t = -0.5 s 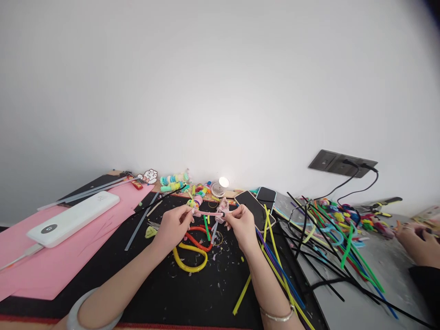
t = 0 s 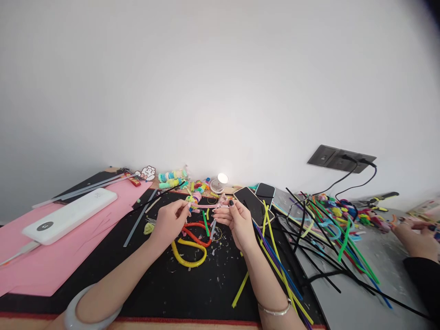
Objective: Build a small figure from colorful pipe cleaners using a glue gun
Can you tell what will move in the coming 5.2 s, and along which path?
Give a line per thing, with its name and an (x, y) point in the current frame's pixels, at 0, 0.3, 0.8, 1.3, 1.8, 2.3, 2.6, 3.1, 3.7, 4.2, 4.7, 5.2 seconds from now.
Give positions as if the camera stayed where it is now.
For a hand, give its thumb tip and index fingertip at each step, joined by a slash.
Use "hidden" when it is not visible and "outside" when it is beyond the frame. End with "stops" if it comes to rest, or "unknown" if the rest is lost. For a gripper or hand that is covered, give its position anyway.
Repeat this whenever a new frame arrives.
light pink pipe cleaner: (206, 206) (207, 204) (207, 205) (208, 204) (207, 204) (208, 211) (210, 216) (212, 219) (212, 218) (209, 223) stops
left hand: (189, 206)/(189, 214) (188, 203)/(186, 214) (188, 204)/(187, 213) (188, 204)/(187, 213) (188, 204)/(186, 214) (192, 207)/(191, 215) (199, 216)/(199, 223) (203, 218)/(206, 225) (200, 212)/(201, 224) (204, 217)/(197, 234) (205, 221)/(195, 237) (204, 216)/(204, 219)
right hand: (231, 200)/(226, 205) (232, 201)/(226, 207) (233, 204)/(229, 210) (217, 214)/(224, 210) (223, 206)/(218, 207) (215, 217)/(210, 208) (212, 216)/(215, 230) (214, 213)/(219, 228) (216, 213)/(220, 227) (210, 216)/(215, 231) stops

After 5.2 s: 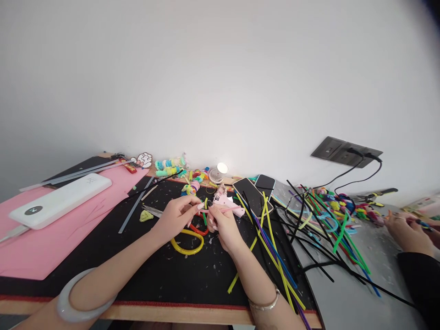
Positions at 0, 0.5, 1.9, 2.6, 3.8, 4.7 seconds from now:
left hand: (202, 206)/(201, 209) (202, 210)/(200, 213) (202, 201)/(200, 209) (209, 225)/(203, 224) (206, 208)/(204, 211) (206, 218)/(207, 209)

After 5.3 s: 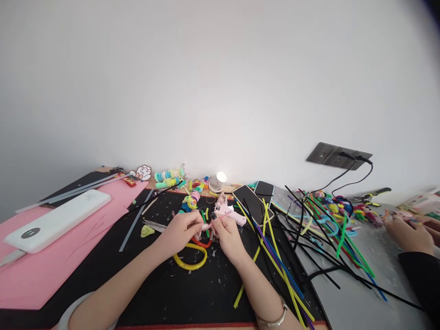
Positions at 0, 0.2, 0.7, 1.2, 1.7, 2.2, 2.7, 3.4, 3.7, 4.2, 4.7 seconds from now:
light pink pipe cleaner: (208, 225) (209, 234) (228, 212) (228, 212) (226, 207) (228, 210) (218, 218) (208, 218) (210, 229) (210, 218) (211, 212)
left hand: (207, 225)/(200, 234) (209, 236)/(202, 242) (194, 207)/(194, 217) (199, 216)/(191, 224) (199, 216)/(193, 224) (198, 210)/(197, 217) (204, 220)/(205, 215) (204, 213)/(203, 221) (207, 232)/(199, 239) (207, 218)/(205, 223) (202, 209)/(200, 211)
right hand: (212, 215)/(215, 235) (208, 220)/(212, 238) (222, 210)/(220, 227) (220, 210)/(222, 228) (225, 208)/(216, 210) (228, 205)/(217, 215) (221, 207)/(218, 216) (211, 213)/(210, 226) (211, 216)/(214, 234) (213, 212)/(212, 225) (221, 208)/(219, 223)

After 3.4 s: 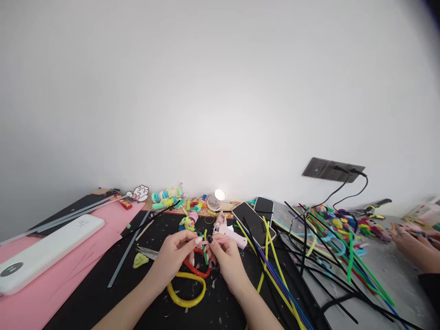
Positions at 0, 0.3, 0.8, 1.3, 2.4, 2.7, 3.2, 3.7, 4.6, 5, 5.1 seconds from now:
light pink pipe cleaner: (206, 243) (208, 255) (208, 243) (209, 236) (202, 239) (202, 239) (203, 247) (203, 253) (202, 241) stops
left hand: (201, 237)/(201, 246) (205, 259)/(196, 268) (205, 242)/(203, 248) (199, 233)/(198, 235) (198, 233)/(193, 241) (198, 233)/(194, 240) (202, 241)/(198, 250) (207, 253)/(200, 261) (201, 235)/(200, 249) (199, 235)/(198, 251) (199, 235)/(197, 253)
right hand: (209, 237)/(208, 252) (209, 241)/(213, 261) (211, 236)/(210, 250) (219, 230)/(218, 248) (209, 244)/(210, 245) (209, 244)/(210, 243) (205, 249)/(208, 252) (203, 260)/(207, 257) (206, 245)/(205, 241) stops

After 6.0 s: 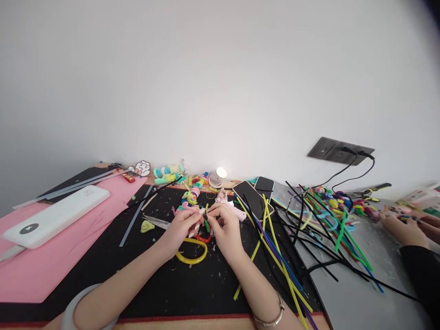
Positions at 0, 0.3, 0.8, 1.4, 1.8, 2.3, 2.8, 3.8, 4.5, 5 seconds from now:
right hand: (210, 216)/(209, 221) (209, 216)/(209, 223) (207, 217)/(207, 219) (208, 216)/(207, 219) (207, 218)/(207, 223) (211, 216)/(210, 211) (208, 218)/(201, 208) (206, 219)/(197, 215) (202, 220)/(198, 220) (206, 216)/(202, 213)

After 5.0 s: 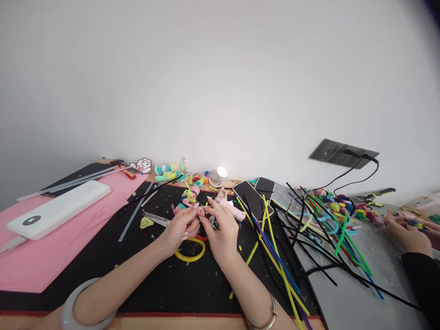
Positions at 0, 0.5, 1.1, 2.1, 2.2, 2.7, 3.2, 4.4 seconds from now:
left hand: (200, 205)/(199, 222) (202, 207)/(192, 229) (203, 206)/(193, 220) (203, 210)/(194, 223) (203, 210)/(194, 223) (203, 211)/(194, 225) (203, 209)/(195, 224) (202, 209)/(200, 223)
right hand: (205, 214)/(201, 211) (207, 214)/(200, 216) (208, 213)/(203, 215) (207, 217)/(208, 217) (207, 216)/(208, 216) (207, 215)/(209, 219) (207, 213)/(208, 217) (212, 209)/(215, 222)

